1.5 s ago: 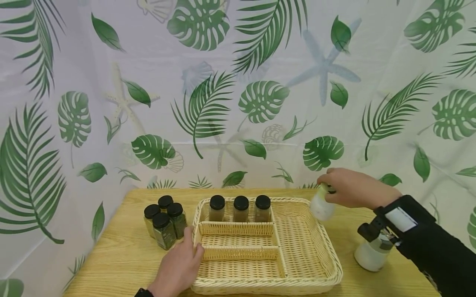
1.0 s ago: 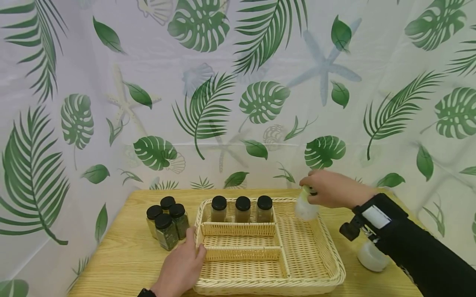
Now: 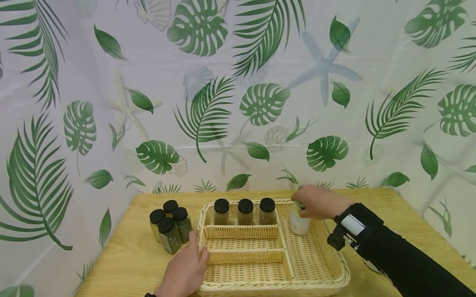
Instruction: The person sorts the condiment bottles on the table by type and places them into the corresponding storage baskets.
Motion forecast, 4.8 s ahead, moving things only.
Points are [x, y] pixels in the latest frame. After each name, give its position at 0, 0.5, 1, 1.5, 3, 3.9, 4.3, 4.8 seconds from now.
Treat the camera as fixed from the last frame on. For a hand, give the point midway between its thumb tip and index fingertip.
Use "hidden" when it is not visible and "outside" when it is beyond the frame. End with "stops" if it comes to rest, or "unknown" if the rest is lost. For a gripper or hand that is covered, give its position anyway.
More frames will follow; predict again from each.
white shaker with blue lid: [373, 266] [373, 266] [373, 266] [373, 266] [374, 252] [363, 237] [359, 230] [340, 229]
right hand: [300, 204] [297, 203] [308, 200] [335, 210] [372, 233] [362, 220] [356, 215] [337, 213]

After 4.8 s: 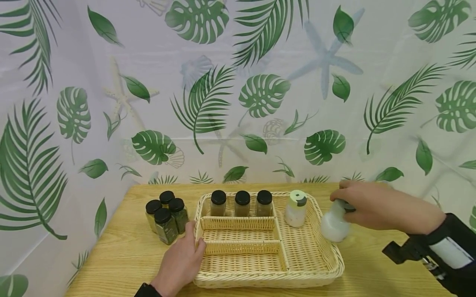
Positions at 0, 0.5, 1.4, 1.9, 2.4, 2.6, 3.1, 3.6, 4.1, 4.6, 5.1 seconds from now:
white shaker with blue lid: [337, 222] [314, 229] [304, 243] stops
left hand: [210, 222] [210, 222] [210, 222] [211, 222] [211, 222] [210, 222] [208, 220] [207, 220] [202, 207] [192, 200] [193, 201]
right hand: [334, 206] [312, 215] [301, 227] [297, 223] [324, 202] [321, 203] [313, 206] stops

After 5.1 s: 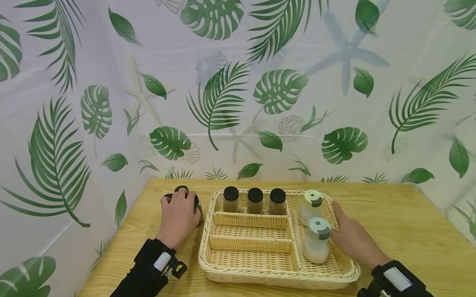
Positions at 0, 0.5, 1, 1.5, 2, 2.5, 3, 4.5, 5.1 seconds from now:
black-lidded jar of green herbs: [197, 206] [199, 209] [197, 199] [217, 198] [252, 210] [268, 223] [279, 227] [279, 227] [274, 224]
left hand: [206, 197] [210, 196] [207, 186] [225, 183] [258, 195] [273, 207] [282, 213] [286, 213] [279, 206]

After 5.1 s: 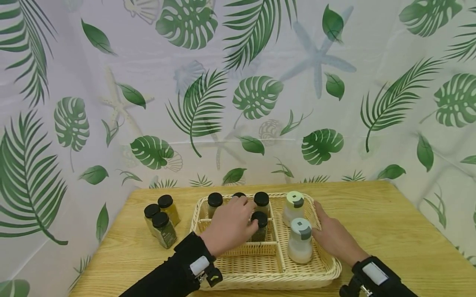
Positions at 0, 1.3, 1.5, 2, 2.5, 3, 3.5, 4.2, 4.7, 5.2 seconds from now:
black-lidded jar of green herbs: [164, 230] [164, 230] [164, 230] [168, 232] [168, 232] [168, 232] [173, 219] [192, 212] [206, 217] [216, 225]
left hand: [262, 208] [190, 211] [184, 212] [180, 213] [180, 212] [181, 212] [184, 202] [203, 196] [217, 201] [226, 211]

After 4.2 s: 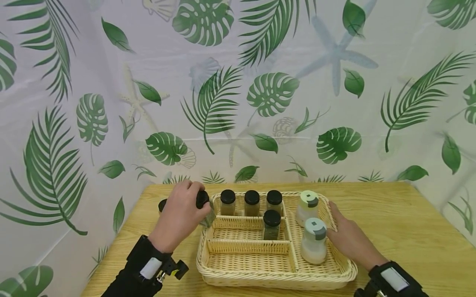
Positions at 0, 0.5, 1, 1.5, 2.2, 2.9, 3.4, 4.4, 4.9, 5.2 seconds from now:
black-lidded jar of green herbs: [205, 209] [219, 213] [229, 222] [232, 226] stops
black-lidded jar of yellow powder: [185, 204] [185, 204] [185, 204] [185, 204] [185, 204] [185, 204] [185, 204] [185, 204] [185, 204] [196, 212]
left hand: [216, 193] [229, 198] [239, 209] [240, 213] [240, 212] [242, 205] [216, 190] [198, 189] [196, 193] [196, 193]

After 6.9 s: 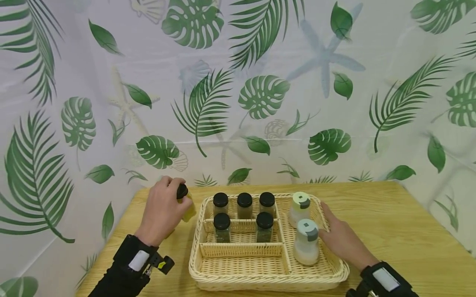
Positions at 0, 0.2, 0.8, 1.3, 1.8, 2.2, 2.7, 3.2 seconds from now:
black-lidded jar of yellow powder: [186, 203] [188, 202] [204, 207] [225, 222] [249, 234] [261, 245] [269, 252] [276, 259]
left hand: [196, 187] [199, 187] [213, 189] [234, 202] [257, 215] [267, 228] [273, 236] [277, 243]

